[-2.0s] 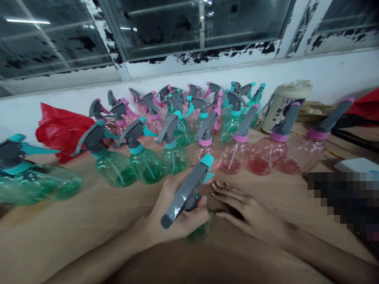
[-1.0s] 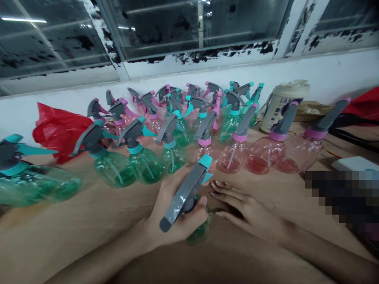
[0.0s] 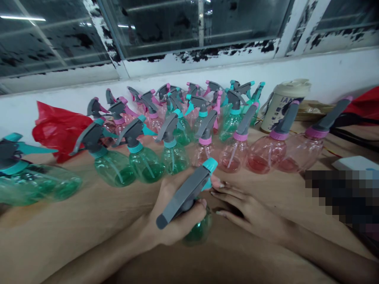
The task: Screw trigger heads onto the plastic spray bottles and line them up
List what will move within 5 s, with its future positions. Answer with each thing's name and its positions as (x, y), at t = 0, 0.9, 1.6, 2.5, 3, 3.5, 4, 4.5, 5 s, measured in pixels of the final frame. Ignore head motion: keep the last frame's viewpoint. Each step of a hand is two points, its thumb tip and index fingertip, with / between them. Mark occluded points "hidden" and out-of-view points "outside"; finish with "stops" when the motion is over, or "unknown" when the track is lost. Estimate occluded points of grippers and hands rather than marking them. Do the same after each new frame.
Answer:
green spray bottle with grey trigger head: (192, 209) (194, 206) (192, 212) (195, 214) (167, 224) (65, 211) (75, 178) (75, 172) (74, 168)
left hand: (201, 203)/(214, 191) (207, 200)/(213, 179) (202, 208)/(214, 200) (217, 240)/(211, 170) (176, 254)/(167, 215) (68, 226)/(53, 209) (77, 184)/(66, 171) (80, 178)/(65, 165) (90, 186)/(79, 170)
right hand: (222, 215)/(211, 193) (221, 214)/(210, 194) (221, 214)/(211, 194) (221, 214)/(211, 193) (215, 214)/(208, 196) (179, 215)/(179, 202) (135, 230)/(139, 218) (145, 236)/(146, 223) (160, 232)/(160, 219)

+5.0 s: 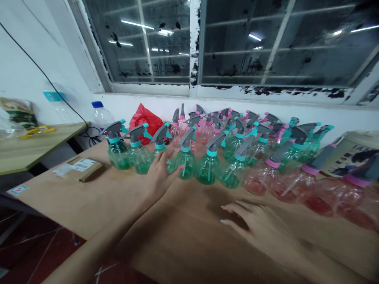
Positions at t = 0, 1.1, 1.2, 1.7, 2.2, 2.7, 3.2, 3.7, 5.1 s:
green spray bottle with grey trigger head: (185, 155) (201, 192) (213, 197) (268, 222) (268, 215) (263, 204) (261, 203) hidden (264, 203)
left hand: (181, 165)/(176, 152) (209, 200)/(198, 186) (223, 209)/(210, 191) (309, 240)/(285, 193) (306, 205)/(304, 189) (280, 194)/(281, 193) (279, 194)/(283, 193) unknown
right hand: (228, 219)/(223, 210) (233, 233)/(230, 202) (233, 237)/(229, 195) (275, 267)/(262, 209) (273, 253)/(263, 195) (284, 254)/(269, 203) (282, 245)/(268, 205) (281, 238)/(268, 204) (280, 236)/(266, 205)

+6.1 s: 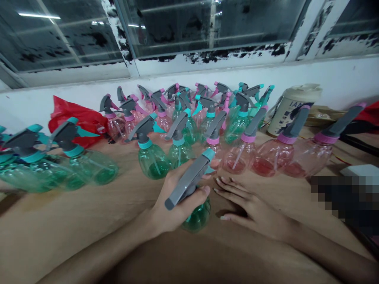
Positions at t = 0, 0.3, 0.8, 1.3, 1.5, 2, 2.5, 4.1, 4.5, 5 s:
left hand: (209, 186)/(216, 170) (208, 187)/(214, 175) (205, 182)/(206, 177) (207, 183)/(210, 167) (207, 182)/(211, 164) (205, 184)/(209, 176) (197, 188)/(202, 187) (205, 183)/(208, 176) (204, 183)/(203, 180) (212, 185)/(210, 163)

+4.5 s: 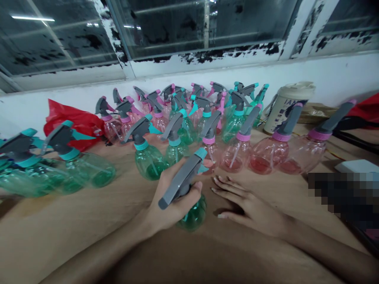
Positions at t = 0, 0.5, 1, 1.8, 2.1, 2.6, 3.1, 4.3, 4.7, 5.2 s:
green spray bottle with grey trigger head: (189, 199) (190, 197) (191, 198) (168, 209) (113, 199) (115, 166) (116, 161) (115, 156) stops
green spray bottle with grey trigger head: (147, 154) (147, 154) (147, 154) (147, 154) (147, 154) (149, 158) (151, 157) (177, 220) (195, 202) (198, 199)
left hand: (199, 183)/(199, 180) (207, 185)/(205, 163) (209, 193)/(201, 158) (174, 209)/(170, 200) (113, 197)/(112, 192) (115, 164)/(109, 155) (117, 160)/(111, 150) (187, 201)/(188, 186) (203, 184)/(208, 180) (209, 183)/(219, 174)
right hand: (223, 217)/(212, 189) (222, 217)/(212, 190) (223, 218)/(212, 189) (214, 215)/(208, 193) (181, 197)/(181, 182) (144, 171)/(155, 146) (138, 166)/(156, 147) (178, 266)/(184, 207) (227, 218)/(218, 190) (226, 216)/(217, 187)

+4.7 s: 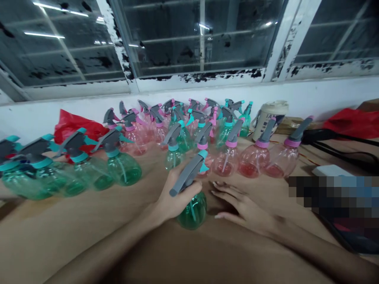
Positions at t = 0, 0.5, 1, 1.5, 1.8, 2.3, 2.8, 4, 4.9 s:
left hand: (197, 181)/(201, 178) (202, 181)/(210, 173) unknown
right hand: (220, 217)/(211, 192) (219, 216)/(211, 190) (219, 215)/(211, 190) (219, 214)/(211, 190) (221, 211)/(212, 189) stops

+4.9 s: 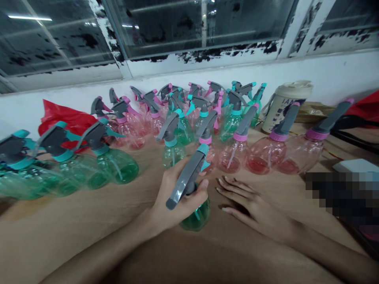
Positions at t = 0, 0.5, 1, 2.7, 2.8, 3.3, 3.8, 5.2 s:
green spray bottle with grey trigger head: (192, 196) (191, 197) (192, 196) (194, 200) (194, 200) (192, 201) (140, 204) (131, 161)
green spray bottle with grey trigger head: (173, 149) (173, 149) (173, 149) (173, 149) (173, 149) (173, 149) (173, 149) (172, 162)
left hand: (207, 183)/(208, 167) (203, 178)/(205, 176) (206, 181)/(208, 168) (212, 191)/(206, 167) (212, 192)/(205, 166) (207, 215)/(197, 176) (156, 213)/(146, 187) (131, 189)/(112, 162)
right hand: (228, 210)/(217, 189) (227, 211)/(217, 190) (227, 211)/(217, 189) (227, 211)/(217, 189) (227, 211)/(216, 190) (225, 210)/(216, 191) (197, 184)/(196, 171) (162, 172)/(181, 155)

